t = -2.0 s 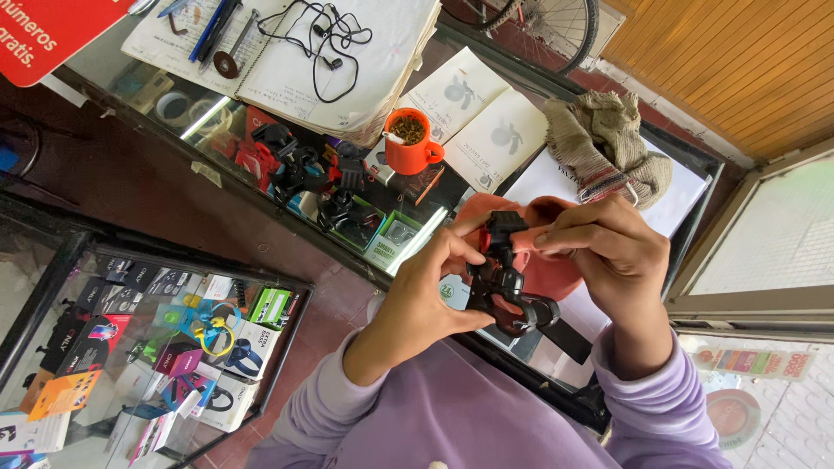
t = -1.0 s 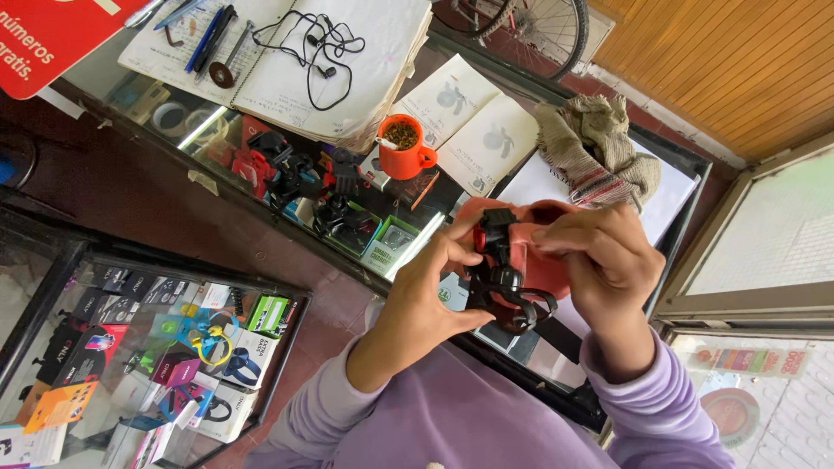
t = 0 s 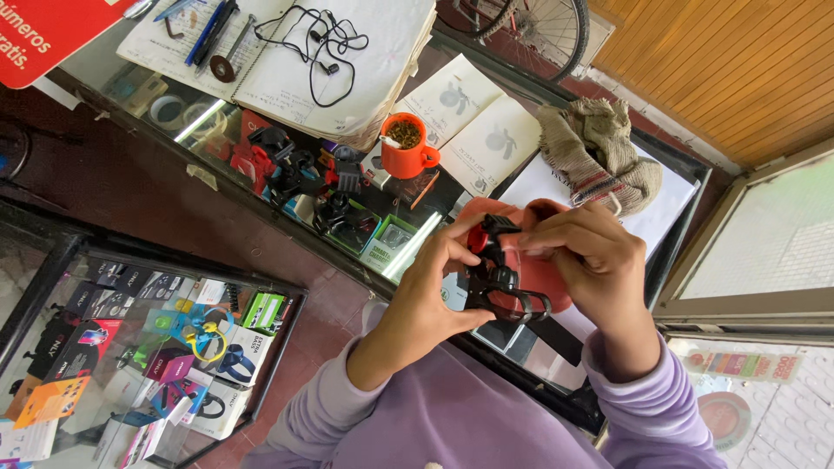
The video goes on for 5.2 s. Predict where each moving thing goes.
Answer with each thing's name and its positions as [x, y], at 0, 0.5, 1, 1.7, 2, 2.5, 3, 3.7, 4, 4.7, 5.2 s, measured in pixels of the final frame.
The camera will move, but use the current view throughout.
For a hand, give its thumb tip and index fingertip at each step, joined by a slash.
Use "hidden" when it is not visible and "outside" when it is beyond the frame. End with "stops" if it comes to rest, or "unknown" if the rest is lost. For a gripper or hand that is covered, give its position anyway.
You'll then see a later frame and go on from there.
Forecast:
black and red phone holder mount: [498, 270] [502, 270] [501, 266] [502, 272] [500, 270] [498, 279] [500, 270] [492, 274] [483, 261] [487, 246] [484, 254]
salmon-pink cleaning cloth: [534, 255] [540, 255] [540, 253] [540, 255] [534, 251] [522, 233] [537, 255] [536, 248] [536, 250] [536, 262] [529, 263]
thin metal tool: [612, 203] [624, 208] [636, 212] [625, 209] [626, 211] [584, 207] [589, 201] [598, 191] [619, 186] hidden hidden
left hand: [491, 317]/[481, 238] [493, 318]/[476, 267] [499, 308]/[477, 266] [491, 320]/[473, 270] [490, 316]/[471, 267] [496, 319]/[480, 267] [485, 293]/[478, 270] [478, 293]/[459, 276] [462, 272]/[446, 263] [475, 284]/[497, 269] [472, 287]/[458, 259]
right hand: [568, 236]/[529, 249] [585, 230]/[540, 247] [578, 234]/[536, 245] [574, 236]/[527, 250] [572, 239]/[526, 246] [524, 249]/[503, 263] [571, 227]/[528, 243] [534, 242]/[535, 255] [552, 228]/[551, 245] [552, 239]/[551, 241] [541, 247]/[545, 243]

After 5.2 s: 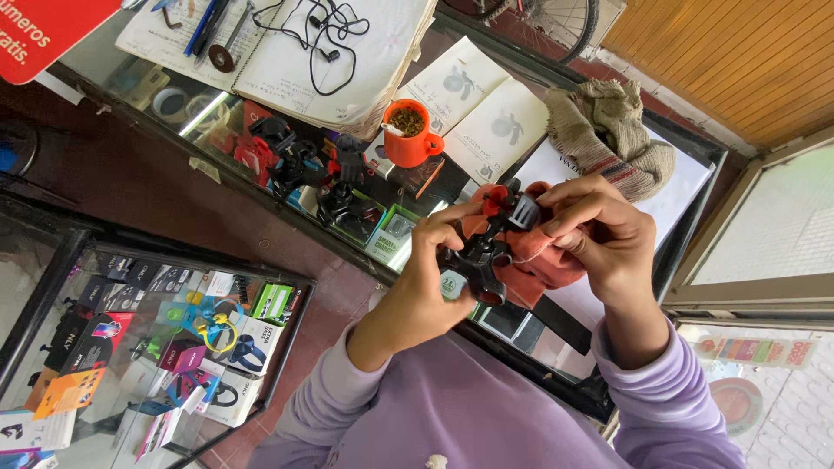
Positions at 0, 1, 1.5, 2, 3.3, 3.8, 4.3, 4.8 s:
black and red phone holder mount: [490, 242] [489, 249] [488, 245] [481, 248] [473, 255] stops
salmon-pink cleaning cloth: [537, 251] [535, 224] [522, 221] stops
thin metal tool: hidden hidden hidden [595, 221] hidden [591, 235] [593, 239] [582, 225]
left hand: [478, 277]/[463, 248] [484, 254]/[483, 212] [475, 245]/[493, 213] [472, 245]/[486, 218] [502, 271]/[472, 222] [480, 265]/[484, 231] [478, 258]/[487, 231] [452, 266]/[479, 232]
right hand: [549, 235]/[553, 231] [581, 227]/[572, 208] [539, 253]/[537, 250] [540, 246]/[506, 269] [518, 260]/[499, 282] [536, 268]/[489, 283] [538, 270]/[491, 276] [521, 261]/[494, 281]

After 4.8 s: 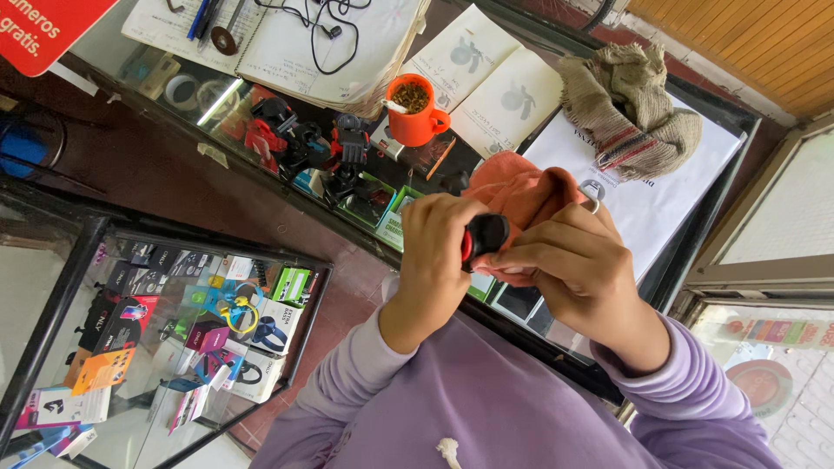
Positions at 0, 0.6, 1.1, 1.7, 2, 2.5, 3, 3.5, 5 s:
thin metal tool: [592, 202] [630, 192] [621, 193] [641, 174] [533, 235] [521, 241] [514, 238] hidden hidden
left hand: [458, 248]/[484, 212] [466, 255]/[491, 219] [452, 259]/[489, 216] [483, 253]/[493, 217] [481, 248]/[489, 211] [491, 249]/[492, 213] [473, 247]/[481, 215] [465, 257]/[490, 218] [485, 237]/[490, 211]
right hand: [527, 242]/[498, 262] [570, 233]/[530, 245] [568, 235]/[527, 248] [574, 215]/[541, 233] [513, 259]/[522, 224] [553, 233]/[535, 219] [526, 226]/[511, 228] [519, 234]/[519, 250] [496, 263]/[501, 251]

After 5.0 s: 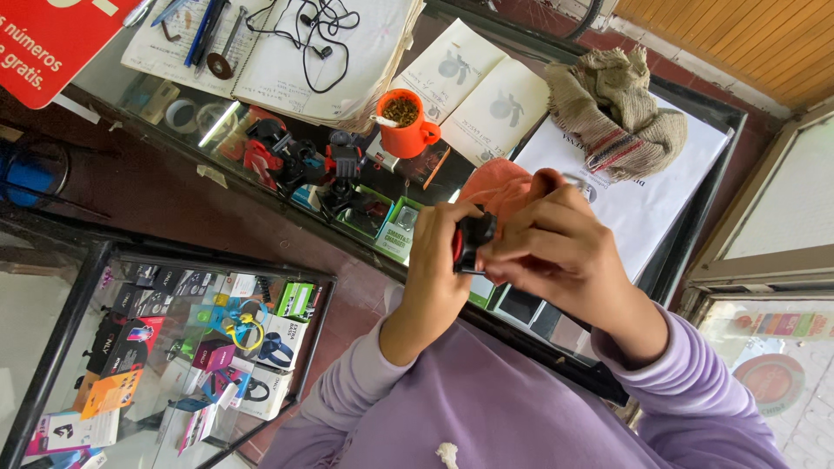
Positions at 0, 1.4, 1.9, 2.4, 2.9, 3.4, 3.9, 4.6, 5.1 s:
black and red phone holder mount: [470, 241] [476, 252] [477, 252] [483, 241] [487, 234] [460, 237] [449, 248] [464, 252] [478, 257]
salmon-pink cleaning cloth: [507, 198] [506, 205] [506, 202] [509, 202] [508, 197] [519, 233] [512, 228] [513, 222] [520, 217]
thin metal tool: hidden [503, 251] [500, 252] [509, 236] [519, 222] [527, 208] [517, 235] hidden hidden
left hand: [477, 244]/[480, 219] [484, 258]/[490, 225] [479, 256]/[492, 227] [459, 241]/[489, 215] [449, 231]/[482, 204] [500, 246]/[486, 209] [481, 271]/[482, 211] [484, 253]/[491, 212] [469, 267]/[487, 226]
right hand: [487, 270]/[491, 258] [504, 243]/[507, 241] [506, 245]/[508, 246] [507, 230]/[514, 233] [514, 223]/[519, 226] [531, 206]/[531, 205] [515, 232]/[519, 227] [532, 255]/[537, 250] [566, 200]/[567, 222]

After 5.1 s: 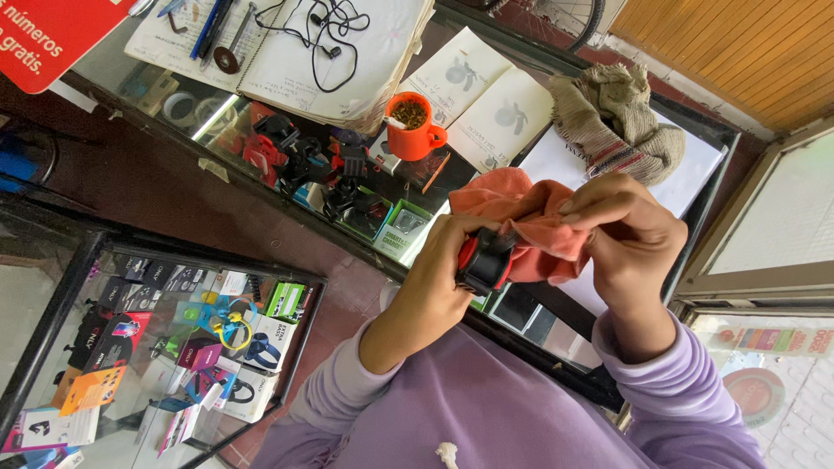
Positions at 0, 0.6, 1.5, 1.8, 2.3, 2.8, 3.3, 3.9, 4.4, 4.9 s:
black and red phone holder mount: [485, 259] [498, 279] [491, 286] [494, 289] [497, 298] [497, 296] [498, 290] [497, 290] [505, 279] [499, 287]
salmon-pink cleaning cloth: [528, 221] [511, 209] [505, 212] [504, 213] [509, 215] [513, 213] [516, 209] [517, 209] [539, 215] [521, 211]
left hand: [474, 270]/[495, 229] [520, 278]/[516, 255] [523, 285]/[521, 265] [523, 293]/[516, 281] [523, 309]/[519, 291] [524, 319]/[520, 291] [527, 296]/[527, 278] [526, 301]/[512, 283] [519, 276]/[519, 259] [522, 289]/[515, 278]
right hand: [573, 207]/[574, 228] [527, 244]/[525, 257] [517, 260]/[519, 272] [518, 260]/[521, 282] [519, 274]/[522, 292] [523, 268]/[525, 289] [528, 258]/[527, 278] [540, 257]/[530, 268] [583, 236]/[577, 223] [554, 252]/[531, 247]

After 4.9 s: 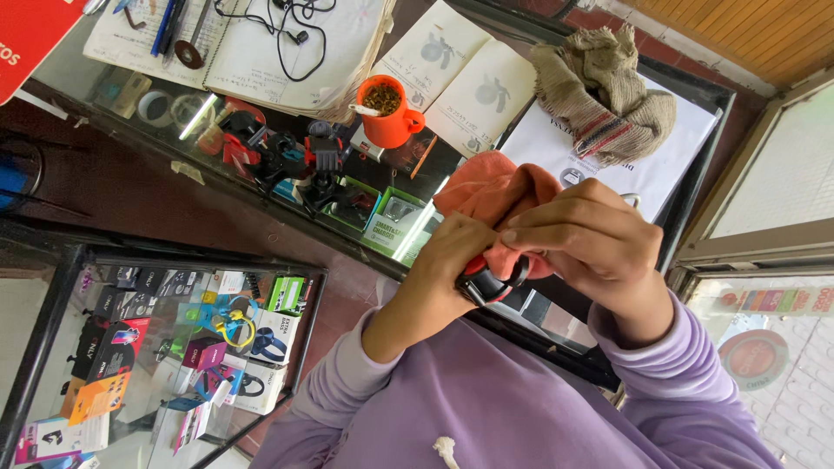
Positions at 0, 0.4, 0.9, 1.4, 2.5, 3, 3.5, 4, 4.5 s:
black and red phone holder mount: [485, 278] [470, 281] [505, 281] [479, 277] [483, 281] [487, 270] [488, 266] stops
salmon-pink cleaning cloth: [499, 199] [512, 216] [502, 203] [502, 209] [491, 198] [493, 197] [493, 201] [493, 198] [487, 195]
left hand: [509, 278]/[501, 267] [496, 290]/[498, 269] [477, 251]/[506, 252] [507, 278]/[509, 250] [494, 272]/[486, 255] [487, 239]/[495, 239] [481, 240]/[489, 235] [473, 227]/[488, 233] [482, 238]/[491, 243]
right hand: [535, 241]/[512, 236] [529, 196]/[532, 190] [536, 171]/[529, 176] [522, 206]/[510, 185] [508, 235]/[501, 255] [529, 215]/[512, 251] [524, 213]/[520, 237] [536, 208]/[512, 233] [505, 221]/[503, 239]

